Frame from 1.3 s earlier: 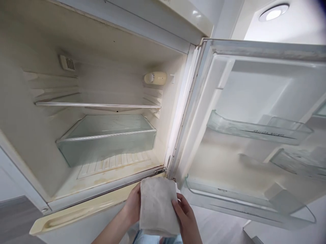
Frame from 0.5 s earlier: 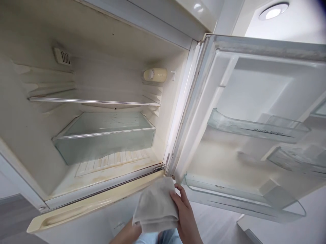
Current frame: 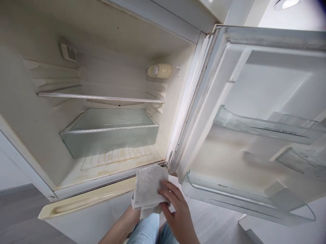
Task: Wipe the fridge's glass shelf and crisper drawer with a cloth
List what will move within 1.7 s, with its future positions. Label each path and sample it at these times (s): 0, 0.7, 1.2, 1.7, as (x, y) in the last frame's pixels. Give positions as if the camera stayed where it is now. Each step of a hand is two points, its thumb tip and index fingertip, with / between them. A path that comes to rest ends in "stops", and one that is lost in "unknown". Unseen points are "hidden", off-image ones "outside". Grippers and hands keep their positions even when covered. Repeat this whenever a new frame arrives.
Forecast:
white cleaning cloth: (150, 189) (159, 203) (166, 208) (148, 202)
right hand: (162, 202)/(158, 191) (189, 174)/(190, 171) (192, 183)/(187, 179) (180, 209)/(176, 200)

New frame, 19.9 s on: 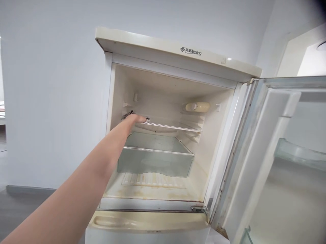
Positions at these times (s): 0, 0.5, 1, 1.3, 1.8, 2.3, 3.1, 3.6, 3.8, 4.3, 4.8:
white cleaning cloth: hidden (137, 116) (137, 117) (137, 117) (159, 119) (175, 121) (155, 119) (140, 118) (130, 119) (134, 119) (157, 122)

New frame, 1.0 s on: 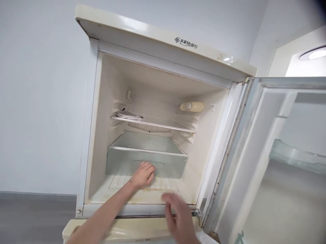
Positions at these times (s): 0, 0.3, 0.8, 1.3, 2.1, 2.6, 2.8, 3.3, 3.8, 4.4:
white cleaning cloth: (129, 115) (129, 115) (152, 119) (169, 121) (147, 118) (131, 116) (120, 117) (125, 117) (150, 122) (176, 126)
left hand: (152, 172)/(154, 173) (149, 172)/(151, 174) (143, 170)/(146, 173) (143, 170)/(145, 173) (146, 170)/(148, 174) (146, 172)/(148, 174) (146, 171)/(148, 174) stops
right hand: (169, 204)/(160, 198) (151, 121)/(146, 119) unknown

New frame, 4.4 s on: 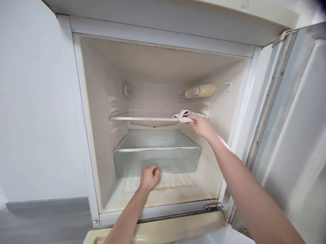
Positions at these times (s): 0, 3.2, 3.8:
white cleaning cloth: (185, 117) (164, 121) (139, 122)
left hand: (156, 171)/(159, 174) (179, 174)/(181, 174) (180, 175)/(182, 174)
right hand: (189, 122)/(184, 118) (162, 114)/(162, 114) (147, 125)/(151, 124)

